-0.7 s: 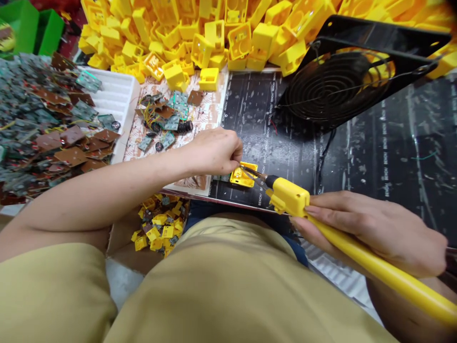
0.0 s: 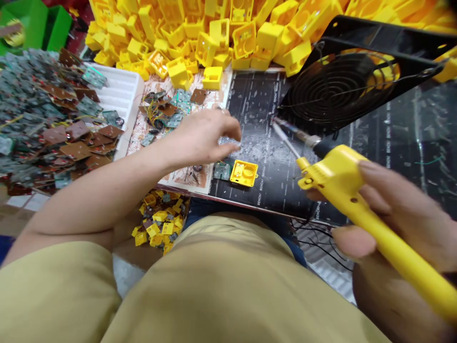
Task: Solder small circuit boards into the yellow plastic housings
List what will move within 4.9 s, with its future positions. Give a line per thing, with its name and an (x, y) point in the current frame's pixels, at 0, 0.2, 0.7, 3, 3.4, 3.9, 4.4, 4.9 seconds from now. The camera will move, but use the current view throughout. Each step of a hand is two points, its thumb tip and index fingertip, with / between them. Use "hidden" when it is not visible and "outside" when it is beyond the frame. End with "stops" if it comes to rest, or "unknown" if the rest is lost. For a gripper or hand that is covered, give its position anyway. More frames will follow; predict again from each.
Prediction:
yellow soldering gun: (338, 177) (316, 159) (281, 144) (319, 196) (338, 180) (328, 171) (343, 150) (261, 141)
yellow plastic housing: (212, 78) (212, 78) (212, 78) (212, 78) (212, 78) (213, 74) (240, 171) (234, 170)
left hand: (232, 146)/(232, 145) (198, 145)/(198, 149) (224, 160)/(222, 162) (232, 169)/(233, 171) (237, 190)/(250, 173) (218, 91)/(212, 72) (252, 150)/(248, 160) (200, 108)/(198, 110)
right hand: (321, 216)/(361, 167) (282, 195)/(279, 183) (243, 186)/(253, 165) (321, 223)/(332, 202) (336, 191)/(382, 178) (328, 182)/(374, 164) (324, 189)/(322, 163) (224, 190)/(237, 161)

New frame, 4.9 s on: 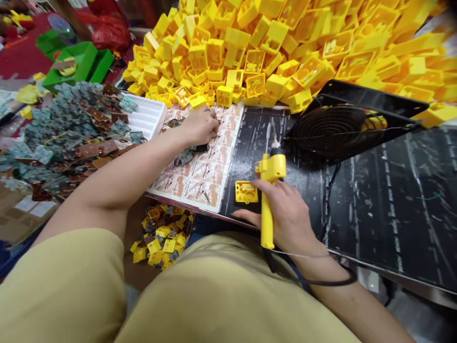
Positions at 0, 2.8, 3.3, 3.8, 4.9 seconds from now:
yellow soldering gun: (272, 169) (288, 248) (296, 242) (303, 236) (313, 196)
yellow plastic housing: (246, 192) (251, 202) stops
left hand: (215, 133)/(213, 134) (234, 198)/(233, 199) (237, 200)/(235, 201) (240, 191)/(239, 191) (242, 194)/(240, 197)
right hand: (236, 210)/(249, 184) (294, 269)/(303, 271) unknown

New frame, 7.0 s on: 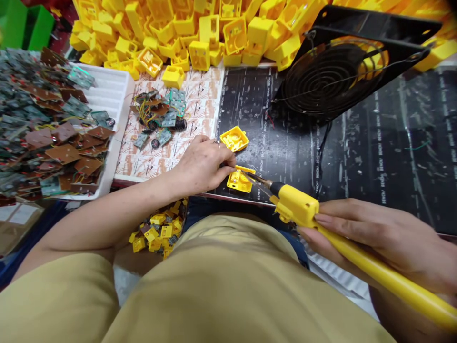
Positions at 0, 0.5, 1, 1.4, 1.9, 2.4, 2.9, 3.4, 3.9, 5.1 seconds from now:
yellow soldering gun: (297, 206) (305, 174) (314, 139) (254, 100) (260, 99) (260, 103) (278, 112) (285, 142) (293, 176) hidden
yellow plastic housing: (234, 140) (234, 140) (234, 140) (233, 140) (243, 138) (242, 138) (241, 152) stops
small green circuit board with wires: hidden hidden hidden hidden (155, 27) (179, 74) hidden hidden hidden hidden
small green circuit board with wires: hidden hidden hidden hidden (181, 61) (206, 88) (228, 112) stops
left hand: (231, 168)/(230, 169) (229, 168)/(229, 170) (231, 170)/(232, 172) (190, 106)/(188, 105) outside (185, 28)/(174, 41) (221, 140)/(224, 143) (224, 151)/(227, 153) (226, 151)/(226, 153) (232, 141)/(234, 134)

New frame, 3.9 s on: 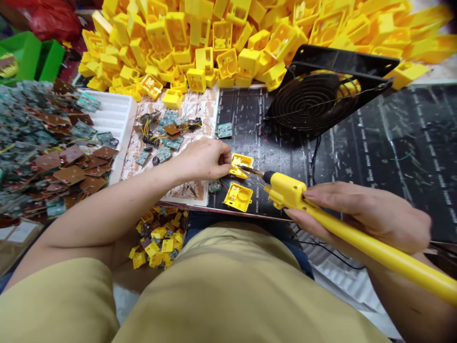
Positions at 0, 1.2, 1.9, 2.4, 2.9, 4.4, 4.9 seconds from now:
yellow soldering gun: (287, 191) hidden hidden (289, 182) hidden hidden hidden
yellow plastic housing: (239, 197) (239, 197) (239, 197) (239, 197) (239, 197) (145, 226) hidden
yellow plastic housing: (241, 166) (242, 165) (241, 167) (241, 165) (240, 166) (158, 213) hidden
yellow plastic housing: (172, 98) (172, 98) (172, 98) (172, 98) (172, 98) (172, 98) (175, 88)
left hand: (224, 166)/(224, 167) (230, 157)/(231, 150) (228, 156)/(229, 158) (228, 159)/(229, 159) (229, 158)/(228, 160) (154, 237)/(169, 231) (190, 91)/(181, 82)

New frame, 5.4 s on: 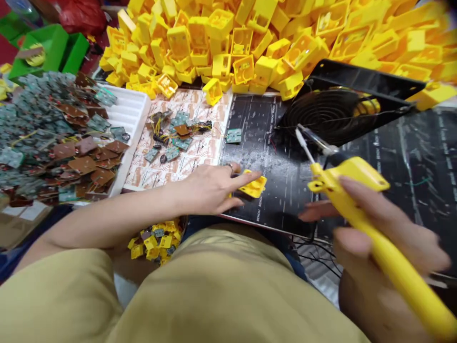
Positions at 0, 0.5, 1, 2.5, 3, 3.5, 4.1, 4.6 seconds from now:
yellow soldering gun: (351, 184) (287, 169) (288, 173) (300, 189) (291, 208) (282, 225) (292, 221) (301, 219)
small green circuit board with wires: (233, 136) (233, 136) (233, 136) (193, 196) (202, 197) (211, 197) (213, 196) (214, 189)
yellow plastic housing: (253, 185) (259, 192) stops
yellow plastic housing: (230, 193) (210, 190) (235, 184) (226, 195) (229, 195) stops
left hand: (239, 198)/(251, 173) (218, 190)/(225, 170) (242, 188)/(233, 157) (202, 185)/(202, 186) (217, 185)/(218, 187) (222, 182)/(221, 185) (222, 181)/(221, 184) (224, 178)/(223, 179)
right hand: (330, 224)/(336, 179) (257, 201)/(259, 184) (260, 208)/(264, 185) (272, 220)/(272, 211) unknown

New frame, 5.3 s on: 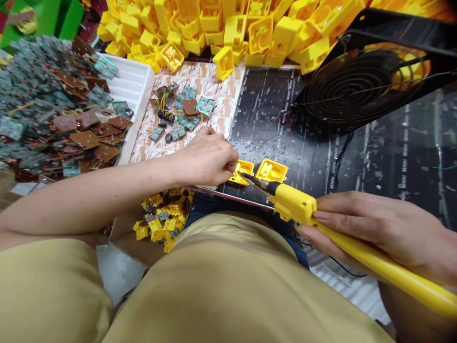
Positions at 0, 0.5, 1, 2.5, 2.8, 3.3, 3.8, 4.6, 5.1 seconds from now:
yellow soldering gun: (294, 204) (295, 204) (343, 154) (325, 158) (326, 167) (364, 185) (300, 198) (305, 197) (314, 186)
yellow plastic housing: (272, 172) (272, 172) (272, 172) (272, 172) (272, 172) (248, 164) stops
yellow plastic housing: (241, 172) (242, 173) (241, 172) (230, 190) stops
small green circuit board with wires: (206, 107) (206, 107) (206, 107) (224, 161) (225, 162) hidden hidden hidden (220, 165)
left hand: (227, 170)/(223, 175) (227, 170)/(225, 173) (227, 168)/(226, 171) (231, 144)/(220, 139) (238, 147)/(239, 138) (232, 154)/(236, 156) (232, 160)/(233, 163) (235, 160)/(233, 163) (237, 148)/(237, 150)
right hand: (303, 223)/(310, 220) (304, 225)/(317, 224) (301, 195)/(298, 177) (281, 184)/(288, 184) (289, 189)/(289, 189) (384, 217)/(409, 167) (305, 217)/(312, 205) (317, 219)/(323, 222) (318, 203)/(337, 177)

